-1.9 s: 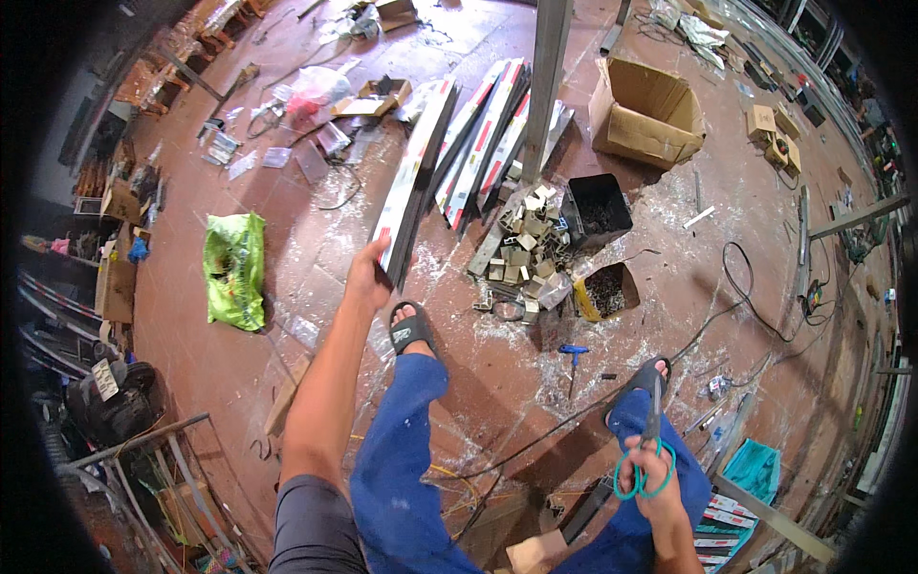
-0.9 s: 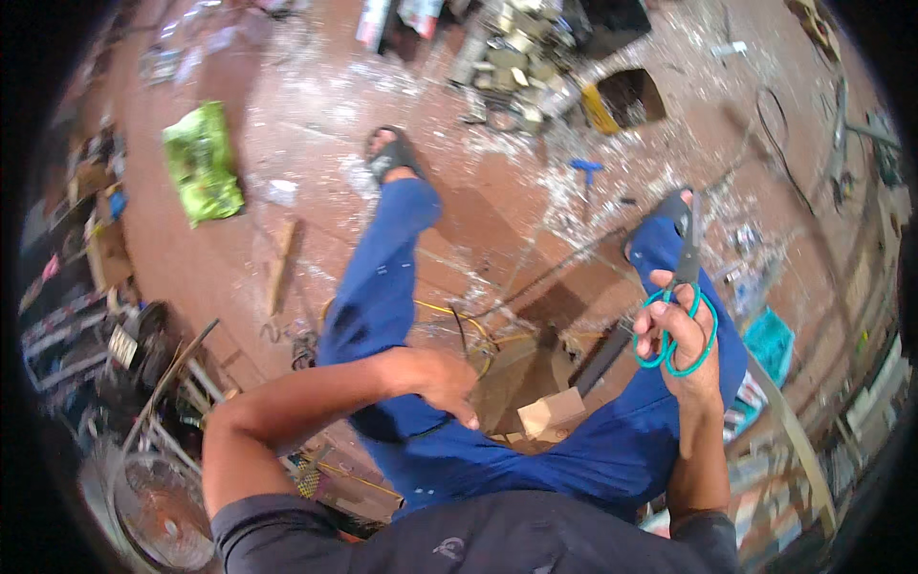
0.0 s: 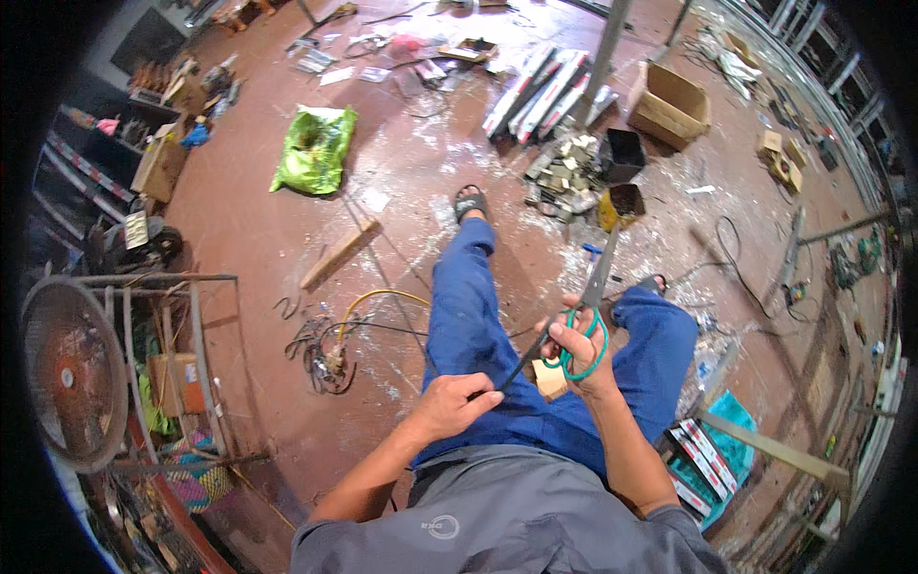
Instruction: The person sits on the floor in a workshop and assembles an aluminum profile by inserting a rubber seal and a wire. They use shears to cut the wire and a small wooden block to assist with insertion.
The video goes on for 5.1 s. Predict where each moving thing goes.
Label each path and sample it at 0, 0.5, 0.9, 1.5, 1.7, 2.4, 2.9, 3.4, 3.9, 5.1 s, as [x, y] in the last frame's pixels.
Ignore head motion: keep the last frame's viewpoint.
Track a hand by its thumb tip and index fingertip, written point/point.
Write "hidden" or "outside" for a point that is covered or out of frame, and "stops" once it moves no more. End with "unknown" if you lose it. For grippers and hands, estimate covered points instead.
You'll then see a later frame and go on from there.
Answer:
teal-handled shears: [588, 313] [594, 330] [635, 350] [583, 397] [577, 398] [580, 403] [579, 402] [579, 401] [577, 396] [552, 306]
long black rubber seal strip: [516, 367] [465, 394] [561, 370] [546, 354] [543, 361] [542, 365] [543, 365] [542, 366] [542, 361] [443, 332]
left hand: [498, 397]/[488, 396] [539, 445]/[539, 432] [535, 374]/[538, 380] [536, 359]/[539, 360] [535, 363]/[537, 363] [534, 366]/[534, 365] [535, 365]/[535, 366] [535, 364]/[537, 365] [536, 361]/[536, 362] [521, 324]/[514, 323]
right hand: [556, 327]/[564, 299] [563, 342]/[572, 318] [621, 353]/[621, 340] [601, 411]/[566, 409] [596, 414]/[566, 413] [581, 427]/[572, 413] [578, 427]/[572, 412] [578, 426]/[570, 413] [575, 420]/[572, 412] [555, 308]/[563, 299]

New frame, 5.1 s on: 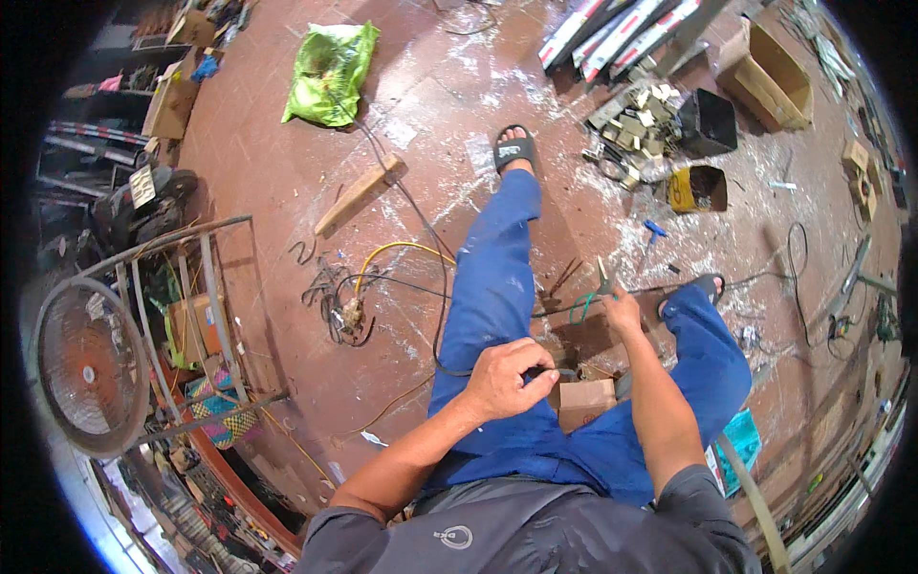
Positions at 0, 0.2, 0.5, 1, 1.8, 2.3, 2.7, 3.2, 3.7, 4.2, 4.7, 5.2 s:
teal-handled shears: [597, 293] [594, 278] [598, 257] [655, 279] [601, 288] [602, 261] [660, 269] [626, 290] [589, 355] [677, 451] [749, 538] [738, 446]
long black rubber seal strip: [456, 372] [455, 374] [459, 389] [460, 391] [485, 361] [501, 404] [489, 387] [506, 375] [463, 444] [480, 479] [792, 512] [522, 275]
left hand: [553, 375]/[545, 371] [552, 374]/[544, 369] [561, 407]/[555, 402] [549, 423]/[544, 414] [597, 355]/[587, 351] [629, 445]/[619, 437] [604, 404]/[598, 397] [599, 392]/[590, 387] [640, 513]/[641, 492] outside [480, 405]/[469, 402] [467, 294]/[466, 312]
right hand: [599, 298]/[611, 285] [597, 293]/[609, 280] [622, 276]/[630, 266] [664, 270]/[650, 264] [605, 276]/[597, 280] [624, 267]/[635, 263] [665, 261]/[648, 257] [619, 279]/[621, 282] [582, 355]/[579, 336] [599, 510]/[592, 503] [773, 548]/[772, 538] [752, 449]/[757, 426]

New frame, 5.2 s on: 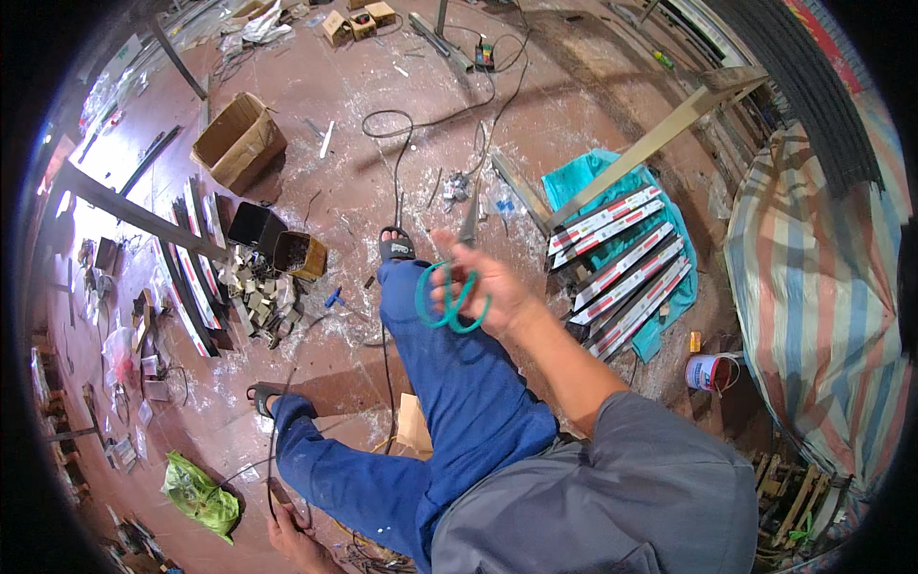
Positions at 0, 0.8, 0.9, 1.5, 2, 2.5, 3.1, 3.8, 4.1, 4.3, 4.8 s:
teal-handled shears: [459, 273] [567, 309] [571, 291] [572, 276] [653, 258] [739, 383] [621, 506] [372, 381] [447, 381] [491, 334] [425, 319]
long black rubber seal strip: [271, 466] [332, 399] [331, 392] [329, 403] [292, 443] [327, 395] [325, 432] [145, 476] [125, 439] [253, 537] [306, 471]
aluminum profile with white label film: [610, 232] [610, 232] [610, 232] [603, 236] [648, 220] [675, 283] [440, 321] [185, 436] [184, 400] [302, 419] [345, 431]
left hand: [270, 502]/[286, 505] [271, 474]/[276, 484] [265, 469]/[271, 477] [262, 480]/[268, 487] [281, 473]/[296, 475] [323, 419]/[341, 402] [442, 330]/[383, 281] [185, 450]/[146, 448] [210, 489]/[157, 443] [306, 479]/[271, 431] [360, 368]/[351, 355]
right hand: [465, 251]/[440, 247] [575, 285]/[572, 289] [577, 266]/[574, 272] [572, 249]/[573, 253] [677, 231]/[673, 241] [761, 291]/[762, 320] [539, 398]/[509, 417] [313, 390]/[278, 363] [382, 395]/[373, 370] [450, 359]/[446, 338] [425, 344]/[401, 302]

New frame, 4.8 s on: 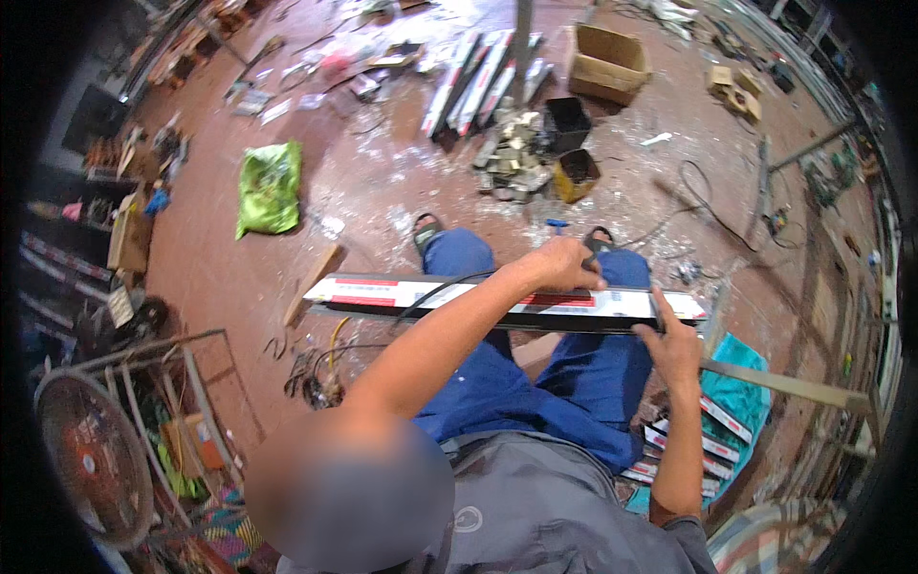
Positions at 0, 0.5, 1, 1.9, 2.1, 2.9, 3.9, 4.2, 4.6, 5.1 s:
teal-handled shears: [658, 316] [702, 308] [702, 315] [649, 299] [618, 316] [577, 388] [580, 294] stops
long black rubber seal strip: [445, 287] [279, 255] [255, 253] [458, 342] [470, 349] [484, 349] [336, 303] [340, 302] [343, 301] [350, 300]
aluminum profile with white label film: [502, 303] [522, 296] [523, 296] [518, 300] [518, 300] [518, 300] [499, 298] stops
left hand: [597, 288]/[588, 273] [269, 280]/[283, 290] [265, 271]/[269, 253] [335, 397]/[330, 402] [344, 401]/[340, 395] [472, 350]/[479, 354] [336, 307]/[335, 300] [335, 306]/[336, 301] [339, 305]/[342, 297] [346, 308]/[347, 302]
right hand: [639, 327]/[658, 290] [696, 319]/[701, 282] [680, 324]/[683, 298] [684, 235]/[665, 246] [644, 252]/[623, 268] [568, 348]/[556, 368] [574, 301]/[573, 274] stops

